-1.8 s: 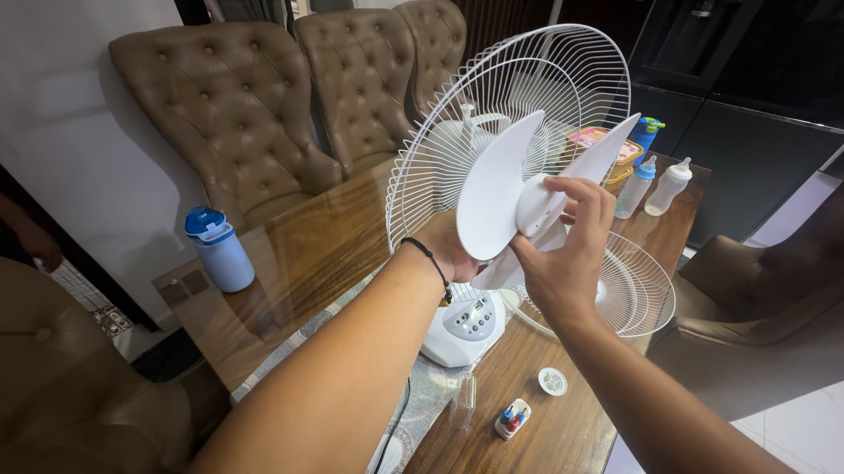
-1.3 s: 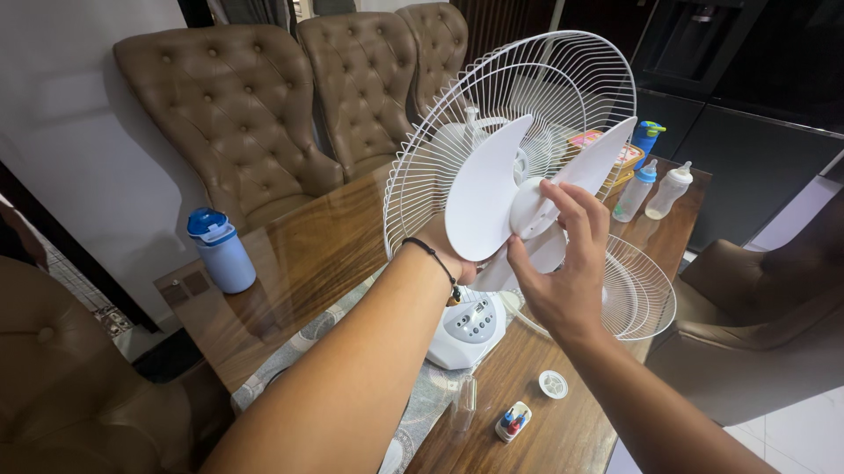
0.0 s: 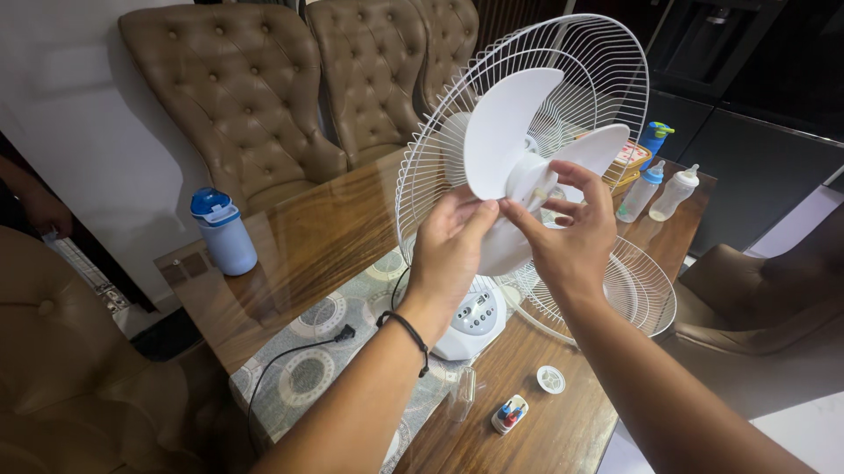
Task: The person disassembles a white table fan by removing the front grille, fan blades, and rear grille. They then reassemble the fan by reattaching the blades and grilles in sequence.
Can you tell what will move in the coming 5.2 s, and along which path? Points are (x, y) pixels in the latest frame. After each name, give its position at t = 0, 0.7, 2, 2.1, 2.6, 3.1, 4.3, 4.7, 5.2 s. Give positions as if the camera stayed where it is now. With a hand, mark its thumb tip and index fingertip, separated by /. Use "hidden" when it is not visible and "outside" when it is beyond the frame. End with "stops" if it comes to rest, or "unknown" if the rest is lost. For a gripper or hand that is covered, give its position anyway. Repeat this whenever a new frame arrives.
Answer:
white three-blade fan propeller: (530, 182) (527, 186) (625, 176) (626, 178) (613, 195) (605, 187) (552, 207) (552, 207) (564, 204)
white table fan body with rear grille: (481, 171) (481, 171) (513, 172) (511, 173) (514, 181) (510, 172) (512, 186) (500, 186) (500, 186)
left hand: (493, 199)/(495, 184) (466, 148)/(458, 118) (518, 214)/(488, 132) (522, 216)/(487, 136) (540, 216)/(508, 125) (534, 194)/(518, 118) (465, 159)/(446, 127) (490, 210)/(433, 143) (552, 229)/(526, 186)
right hand: (505, 209)/(554, 167) (506, 219)/(554, 168) (571, 218)/(617, 186) (574, 221)/(620, 185) (587, 233)/(617, 212) (560, 248)/(609, 211) (484, 297)/(500, 263) (571, 254)/(607, 206) (558, 226)/(567, 231)

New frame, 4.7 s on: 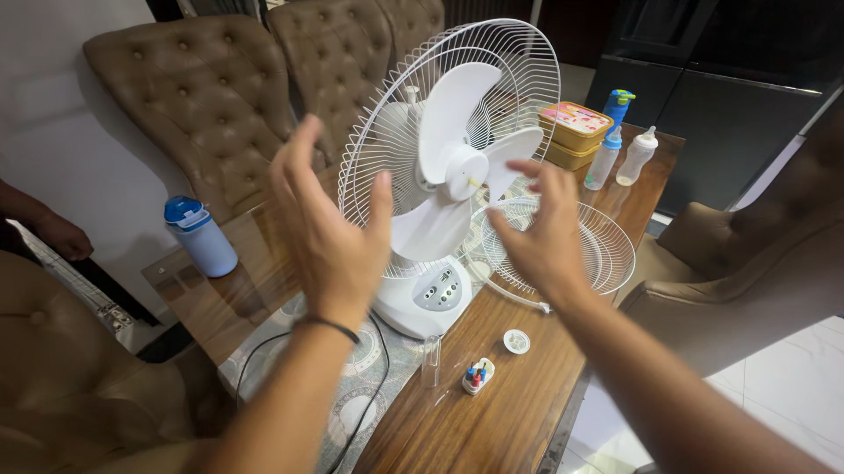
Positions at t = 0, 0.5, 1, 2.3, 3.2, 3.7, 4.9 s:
round white blade cap: (517, 342) (517, 342) (517, 342) (521, 332) (491, 209) (486, 188) (489, 193)
left hand: (382, 177)/(312, 126) (463, 192)/(431, 158) (462, 184)/(448, 153) (453, 224)/(447, 178) (493, 224)/(484, 199) (462, 183)/(444, 137) (458, 159)/(459, 153)
right hand: (488, 214)/(512, 169) (476, 191)/(489, 196) (475, 180)/(473, 196) (513, 347)/(519, 320) (485, 221)/(506, 186) (477, 204)/(493, 180) (483, 212)/(497, 186)

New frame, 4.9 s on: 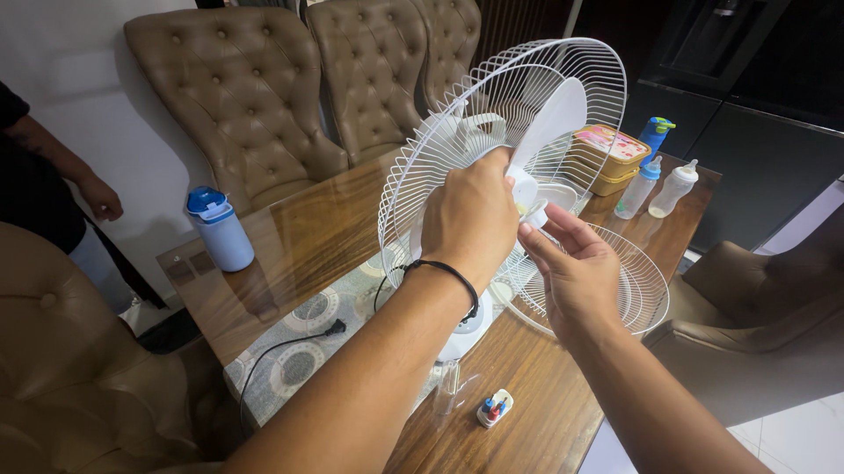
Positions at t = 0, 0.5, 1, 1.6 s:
left hand: (513, 177)/(512, 170) (511, 181)/(509, 162) (512, 278)/(505, 261) (528, 376)/(503, 351)
right hand: (529, 235)/(544, 207) (527, 207)/(537, 206) (537, 200)/(535, 211) (537, 196)/(536, 213)

